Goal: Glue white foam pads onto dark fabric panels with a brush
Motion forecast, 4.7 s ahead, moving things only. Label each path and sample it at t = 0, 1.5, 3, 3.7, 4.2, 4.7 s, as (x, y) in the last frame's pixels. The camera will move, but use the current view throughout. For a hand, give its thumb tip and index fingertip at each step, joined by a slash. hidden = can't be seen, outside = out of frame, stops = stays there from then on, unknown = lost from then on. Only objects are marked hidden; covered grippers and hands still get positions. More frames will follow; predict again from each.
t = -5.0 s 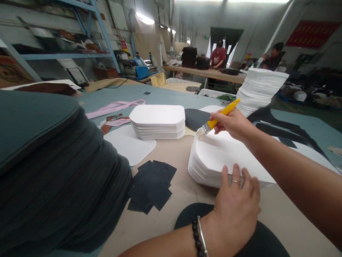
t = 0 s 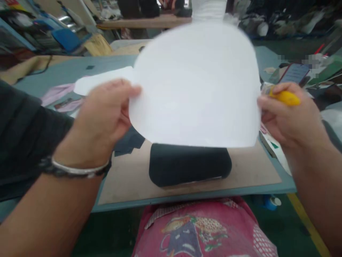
yellow-handled glue brush: (279, 95) (236, 140) (239, 143) (234, 137) stops
white rounded foam pad: (194, 87) (189, 157) (195, 156) (188, 154) stops
left hand: (143, 92)/(137, 94) (154, 155)/(152, 165) (157, 157)/(154, 163) (156, 157)/(153, 162) stops
right hand: (256, 97)/(276, 92) (223, 148)/(228, 148) (228, 150)/(235, 146) (224, 147)/(227, 142) stops

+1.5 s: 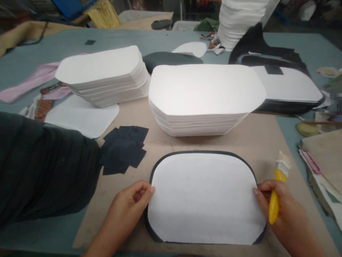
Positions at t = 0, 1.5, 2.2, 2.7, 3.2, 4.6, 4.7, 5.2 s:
white rounded foam pad: (205, 198) (212, 196) (203, 195) (202, 194) (201, 192) (202, 198) (202, 199) (205, 198)
left hand: (155, 188)/(151, 198) (159, 189)/(154, 196) (158, 188)/(152, 191) (157, 186)/(151, 187) (157, 186)/(150, 188) (158, 189)/(152, 192) (158, 189)/(151, 193) (167, 188)/(157, 172)
right hand: (255, 192)/(261, 192) (259, 190)/(269, 186) (259, 192)/(263, 186) (258, 190)/(262, 184) (259, 189)/(258, 183) (256, 189)/(258, 186) (255, 189)/(258, 186) (252, 190)/(254, 187)

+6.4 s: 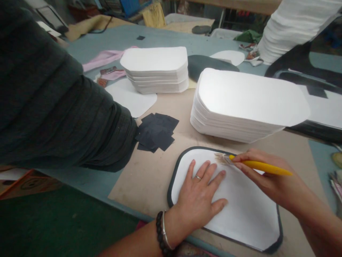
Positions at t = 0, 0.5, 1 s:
yellow-handled glue brush: (251, 164) (271, 187) (294, 213)
left hand: (227, 200)/(225, 172) (169, 147)/(172, 142) (170, 146)/(164, 149)

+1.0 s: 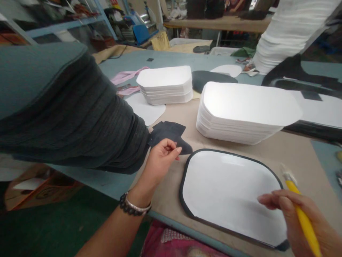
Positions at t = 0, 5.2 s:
yellow-handled glue brush: (298, 203) outside
small dark fabric square: (182, 147) outside
right hand: (278, 202)/(270, 196) outside

